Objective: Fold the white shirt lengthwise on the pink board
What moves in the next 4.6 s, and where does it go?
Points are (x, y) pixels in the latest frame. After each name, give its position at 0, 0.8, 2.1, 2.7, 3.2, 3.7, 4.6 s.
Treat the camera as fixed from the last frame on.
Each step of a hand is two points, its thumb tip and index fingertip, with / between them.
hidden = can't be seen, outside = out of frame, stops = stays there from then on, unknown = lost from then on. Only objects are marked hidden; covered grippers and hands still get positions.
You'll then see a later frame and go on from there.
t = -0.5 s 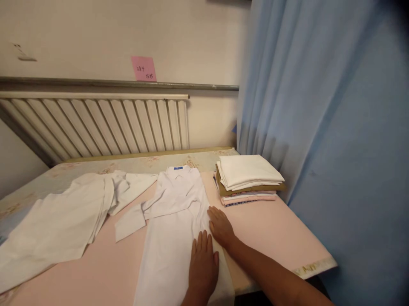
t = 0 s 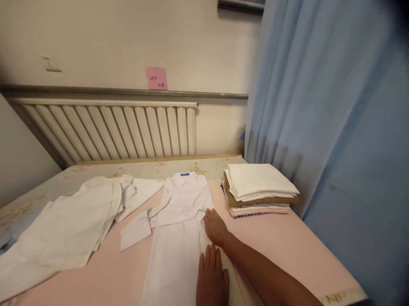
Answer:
white shirt with blue collar label: (181, 233) (181, 233) (181, 233) (182, 233) (180, 244) (182, 244) hidden
left hand: (221, 270)/(220, 249) (219, 270)/(221, 251) (139, 239)/(143, 238) (127, 217)/(130, 221) (176, 283)/(182, 271) (192, 300)/(195, 304) unknown
right hand: (206, 223)/(203, 218) (206, 233)/(203, 221) (213, 254)/(208, 239) (213, 254)/(208, 239) (215, 254)/(209, 239) (215, 255)/(209, 238) (216, 254)/(211, 236)

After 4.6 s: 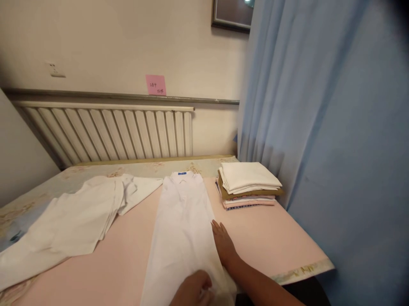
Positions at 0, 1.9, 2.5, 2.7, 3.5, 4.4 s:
right hand: (210, 239)/(206, 224) (212, 236)/(207, 222) (211, 237)/(207, 222) (211, 238)/(207, 224) (215, 237)/(210, 225) (214, 244)/(208, 235)

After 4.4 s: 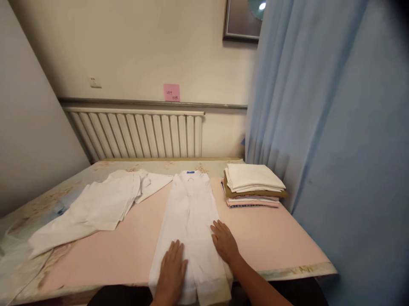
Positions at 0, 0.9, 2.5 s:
white shirt with blue collar label: (190, 221) (192, 223) (195, 232)
left hand: (182, 260)/(182, 245) (155, 282)/(146, 282) unknown
right hand: (215, 235)/(210, 227) (236, 288)/(235, 281) (241, 284)/(229, 280)

